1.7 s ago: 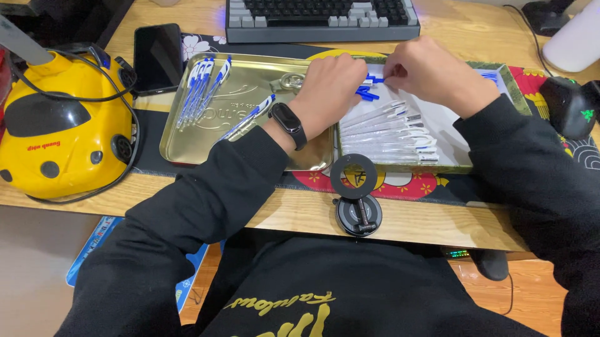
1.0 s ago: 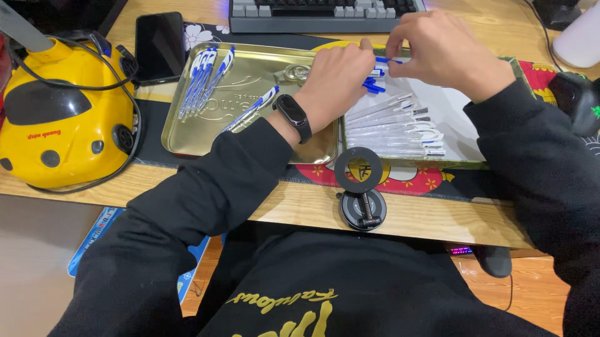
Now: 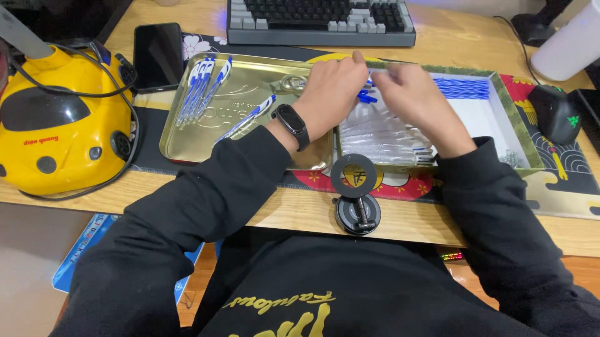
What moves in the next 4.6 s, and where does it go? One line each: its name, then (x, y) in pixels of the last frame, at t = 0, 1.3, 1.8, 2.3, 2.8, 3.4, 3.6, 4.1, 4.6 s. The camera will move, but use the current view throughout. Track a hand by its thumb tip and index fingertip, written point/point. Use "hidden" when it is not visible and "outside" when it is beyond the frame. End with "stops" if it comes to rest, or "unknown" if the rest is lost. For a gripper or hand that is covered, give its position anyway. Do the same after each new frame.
clear pen barrel with white clip: hidden hidden hidden hidden (353, 87) (356, 79) (357, 80) (358, 81) (351, 58)
left hand: (347, 93)/(356, 51) (351, 98)/(352, 82) (350, 95)/(351, 83) (352, 97)/(353, 81) (355, 101)/(350, 84) (347, 96)/(350, 84) (348, 94)/(354, 80) (354, 101)/(353, 83) (373, 61)/(370, 27)
right hand: (378, 74)/(393, 90) (373, 77)/(383, 87) (365, 65)/(371, 80) (369, 62)/(385, 77) (371, 63)/(386, 79) (368, 68)/(391, 81) (368, 67)/(378, 81) (376, 67)/(381, 74) (432, 48)/(408, 46)

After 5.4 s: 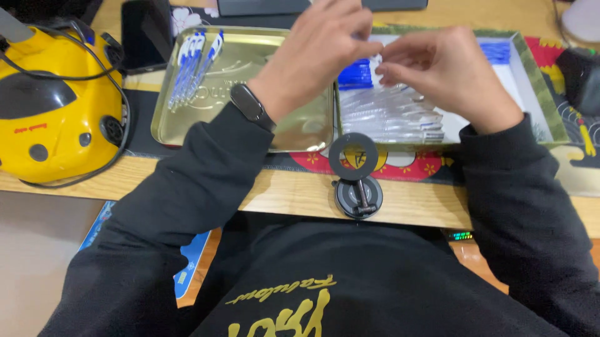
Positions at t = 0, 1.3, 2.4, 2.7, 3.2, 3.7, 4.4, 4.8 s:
clear pen barrel with white clip: hidden hidden hidden hidden hidden (370, 80) (363, 37) (383, 50)
blue ink refill: hidden (470, 76) (476, 61) hidden hidden hidden hidden hidden
left hand: (369, 54)/(368, 46) (370, 71)/(397, 57) (373, 83)/(392, 78) (373, 85)/(393, 78) (373, 84)/(400, 73) (375, 77)/(394, 68) (379, 43)/(380, 60) (364, 53)/(399, 36)
right hand: (379, 73)/(375, 62) (507, 74)/(502, 75) (472, 64)/(465, 69) (431, 55)/(423, 60) (405, 62)/(394, 55) (403, 64)/(413, 92) (392, 79)/(385, 77) (428, 68)/(418, 66)

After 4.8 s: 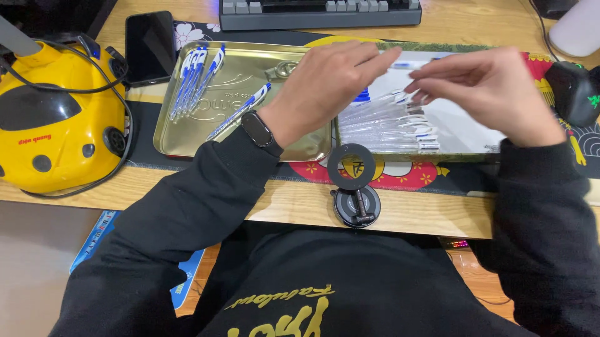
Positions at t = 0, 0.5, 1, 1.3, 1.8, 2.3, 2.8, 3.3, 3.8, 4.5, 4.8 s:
clear pen barrel with white clip: (377, 66) (409, 101) (383, 105) (378, 101) hidden hidden hidden hidden hidden hidden hidden
left hand: (359, 68)/(393, 52) (410, 110)/(381, 115) (406, 118)/(393, 111) (398, 113)/(374, 118) (393, 103)/(382, 112) (388, 101)/(379, 107) (385, 100)/(359, 113) (385, 94)/(346, 109) (392, 97)/(355, 99) (381, 95)/(353, 100) (387, 97)/(362, 105)
right hand: (421, 82)/(411, 80) (509, 127)/(489, 127) (466, 104)/(452, 109) (413, 71)/(410, 82) (398, 85)/(401, 93) (397, 83)/(394, 93) (393, 86)/(388, 93) (394, 86)/(391, 94) (395, 87)/(388, 93) (392, 85)/(391, 96) (392, 87)/(395, 102)

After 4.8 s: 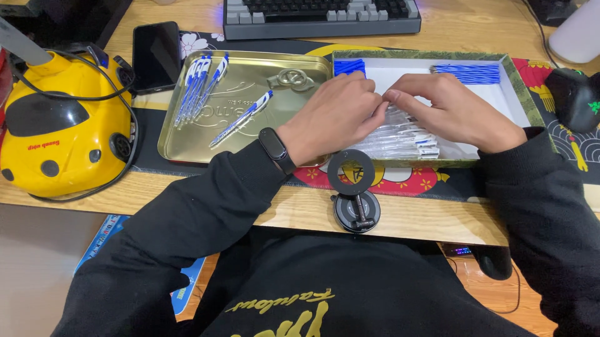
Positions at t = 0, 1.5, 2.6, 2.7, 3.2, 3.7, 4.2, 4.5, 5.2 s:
left hand: (386, 105)/(362, 112) (385, 103)/(358, 120) (381, 99)/(350, 115) (377, 99)/(349, 114) (385, 95)/(351, 109) (380, 93)/(349, 112) (318, 64)/(299, 47) (318, 84)/(306, 84) (287, 76)/(290, 77)
right hand: (391, 95)/(395, 109) (389, 99)/(383, 111) (393, 96)/(385, 108) (393, 95)/(387, 109) (394, 96)/(390, 109) (392, 94)/(393, 114) (397, 89)/(382, 112) (396, 91)/(382, 113) (396, 89)/(380, 107)

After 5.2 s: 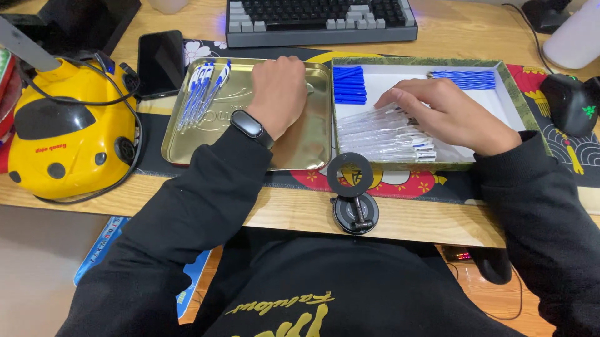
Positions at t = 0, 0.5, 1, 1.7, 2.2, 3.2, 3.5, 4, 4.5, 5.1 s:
clear pen with white and blue clip: (215, 91) (215, 91) (227, 88) (243, 85) (328, 71) (358, 77) (367, 65) (359, 79) (390, 74) (372, 89)
blue pen plunger: hidden hidden hidden hidden (363, 56) (388, 56) (395, 44) (387, 58) (423, 56) (435, 48)
left hand: (287, 82)/(291, 83) (295, 76)/(271, 61) (263, 69)/(250, 64) (257, 82)/(248, 74) (347, 65)/(354, 57) (356, 90)/(372, 70) (366, 71)/(387, 50) (362, 86)/(379, 63) (385, 81)/(407, 61) (393, 84)/(406, 66)
right hand: (393, 95)/(378, 111) (391, 96)/(377, 114) (394, 95)/(380, 116) (395, 95)/(380, 115) (400, 84)/(386, 110) (364, 93)/(373, 126) (387, 74)/(395, 113) (371, 99)/(390, 125) (427, 41)/(423, 92) (407, 49)/(415, 106)

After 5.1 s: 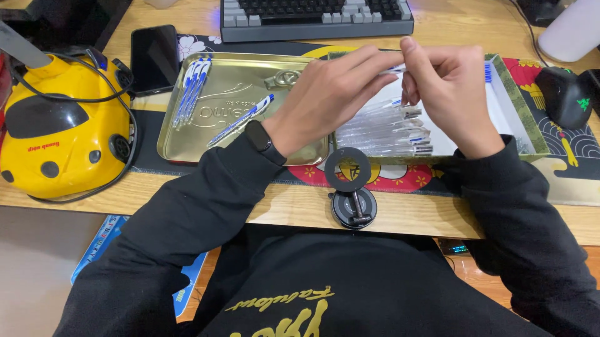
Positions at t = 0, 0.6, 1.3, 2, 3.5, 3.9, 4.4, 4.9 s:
clear pen with white and blue clip: (370, 80) (363, 60) (369, 64) (350, 56) hidden hidden hidden hidden
blue pen plunger: (432, 40) (442, 34) (455, 88) (367, 61) (352, 106) stops
blue ink refill: hidden (394, 49) (400, 55) (381, 39) hidden (429, 54) (452, 87) (450, 83)
left hand: (390, 76)/(404, 58) (366, 61)/(393, 41) (369, 65)/(394, 49) (356, 54)/(380, 31) (358, 67)/(390, 50) (356, 63)/(375, 52) stops
right hand: (404, 40)/(413, 99) (462, 24)/(457, 42) (470, 91)/(465, 88) (376, 60)/(386, 54) (387, 61)/(385, 70) (464, 44)/(467, 49) (473, 82)/(480, 76) (462, 80)/(462, 86)

